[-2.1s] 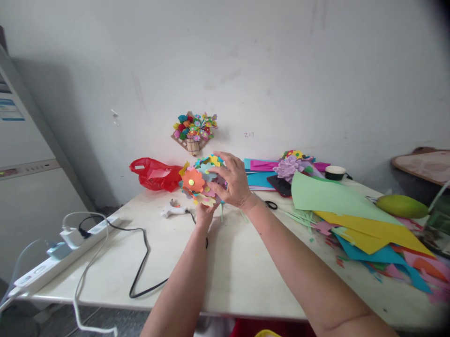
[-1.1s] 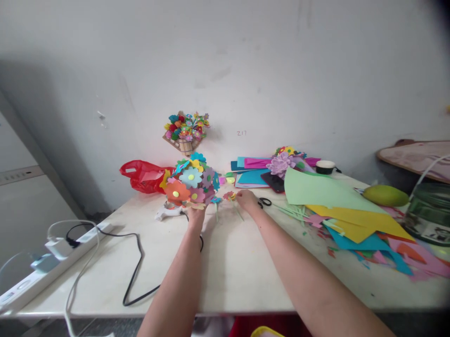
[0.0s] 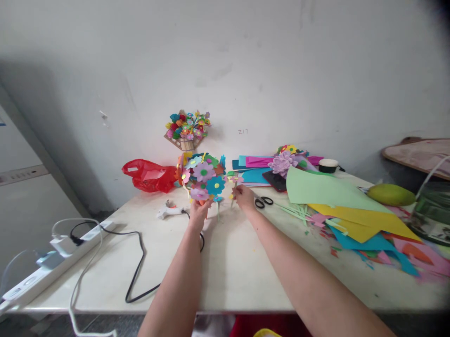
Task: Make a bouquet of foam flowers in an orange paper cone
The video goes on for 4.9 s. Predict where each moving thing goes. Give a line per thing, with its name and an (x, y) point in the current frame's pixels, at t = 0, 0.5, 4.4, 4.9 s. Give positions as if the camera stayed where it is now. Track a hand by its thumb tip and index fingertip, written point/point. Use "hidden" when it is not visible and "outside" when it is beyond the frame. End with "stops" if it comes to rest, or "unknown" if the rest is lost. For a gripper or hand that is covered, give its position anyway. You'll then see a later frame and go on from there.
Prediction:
foam flower bouquet in orange paper cone: (203, 181) (205, 177) (186, 193) hidden
pink foam flower with yellow center and green stem: (237, 180) (236, 183) (225, 153) (211, 163)
left hand: (213, 198)/(210, 198) (212, 196)/(210, 195) (209, 198)/(205, 184) unknown
right hand: (234, 189)/(232, 191) (232, 191)/(232, 196) (214, 160)/(216, 168) (204, 172)/(204, 169)

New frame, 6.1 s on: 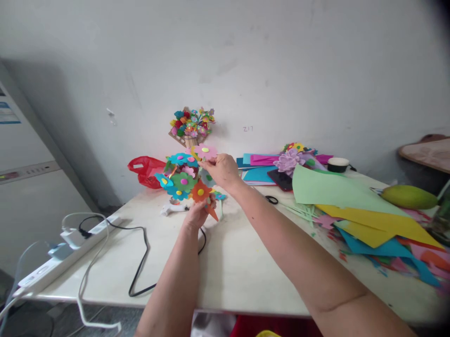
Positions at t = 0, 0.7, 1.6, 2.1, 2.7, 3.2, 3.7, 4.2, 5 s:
foam flower bouquet in orange paper cone: (188, 183) (194, 184) (194, 184) (194, 183) (195, 183) (194, 183) (193, 183) (195, 182) (198, 183)
pink foam flower with yellow center and green stem: (205, 152) (216, 156) (219, 167) (226, 172) (220, 172) (216, 172) (215, 173) (214, 171) (211, 170)
right hand: (198, 162)/(204, 170) (206, 164)/(211, 146) (209, 172)/(207, 149) (207, 177)/(202, 162) (206, 174)/(202, 153) (206, 175)/(199, 159) (207, 174)/(199, 153) (208, 173)/(200, 154) (209, 177)/(204, 154)

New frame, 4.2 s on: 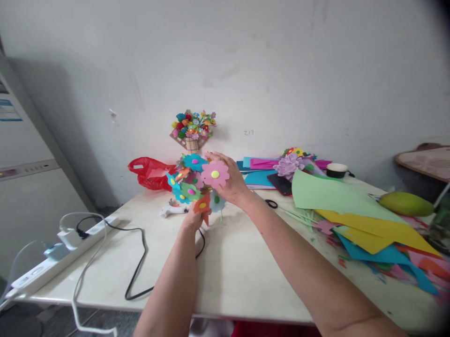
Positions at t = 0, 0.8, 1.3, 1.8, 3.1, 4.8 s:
pink foam flower with yellow center and green stem: (215, 174) (213, 173) (216, 171) (217, 174) (241, 165) (222, 174)
left hand: (210, 205)/(207, 202) (209, 203)/(205, 206) (209, 205)/(206, 205) (209, 203)/(206, 204) (205, 194)/(204, 195) (213, 196)/(209, 194)
right hand: (209, 176)/(203, 157) (210, 179)/(206, 157) (210, 179)/(208, 161) (210, 180)/(207, 161) (218, 182)/(222, 188) (216, 180)/(218, 180)

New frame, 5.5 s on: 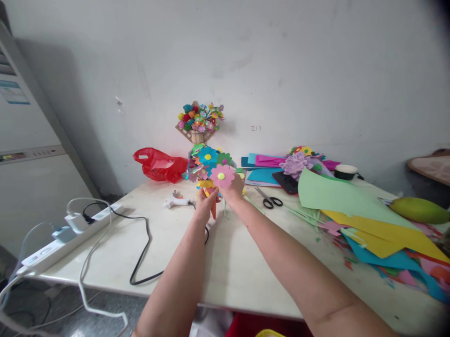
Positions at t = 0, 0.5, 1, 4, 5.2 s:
pink foam flower with yellow center and green stem: (221, 176) (221, 177) (221, 179) (221, 172) (223, 166)

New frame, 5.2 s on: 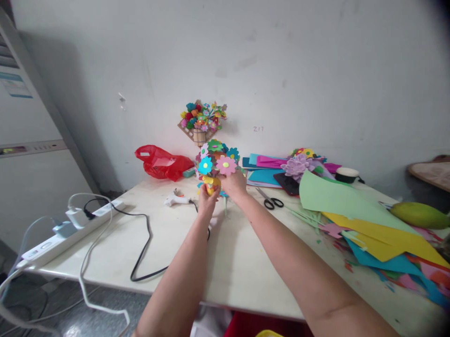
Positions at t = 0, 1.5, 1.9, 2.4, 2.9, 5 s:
pink foam flower with yellow center and green stem: (226, 166) (223, 165) (222, 164) (222, 172) (237, 176) (217, 182)
right hand: (219, 173)/(220, 174) (218, 175)/(217, 177) (219, 175)/(217, 177) (220, 180)/(220, 182) stops

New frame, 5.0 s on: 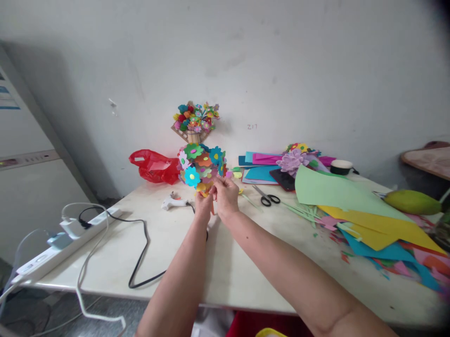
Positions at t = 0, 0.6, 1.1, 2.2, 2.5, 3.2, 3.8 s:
pink foam flower with yellow center and green stem: (210, 183) (209, 188) (215, 181) (210, 186) (209, 186) (208, 189) (205, 197)
right hand: (213, 177)/(215, 184) (211, 187)/(215, 197) (215, 181)/(218, 178) (209, 185)/(205, 187) (207, 186)/(204, 182) (206, 184)/(208, 187) (205, 189)/(209, 197)

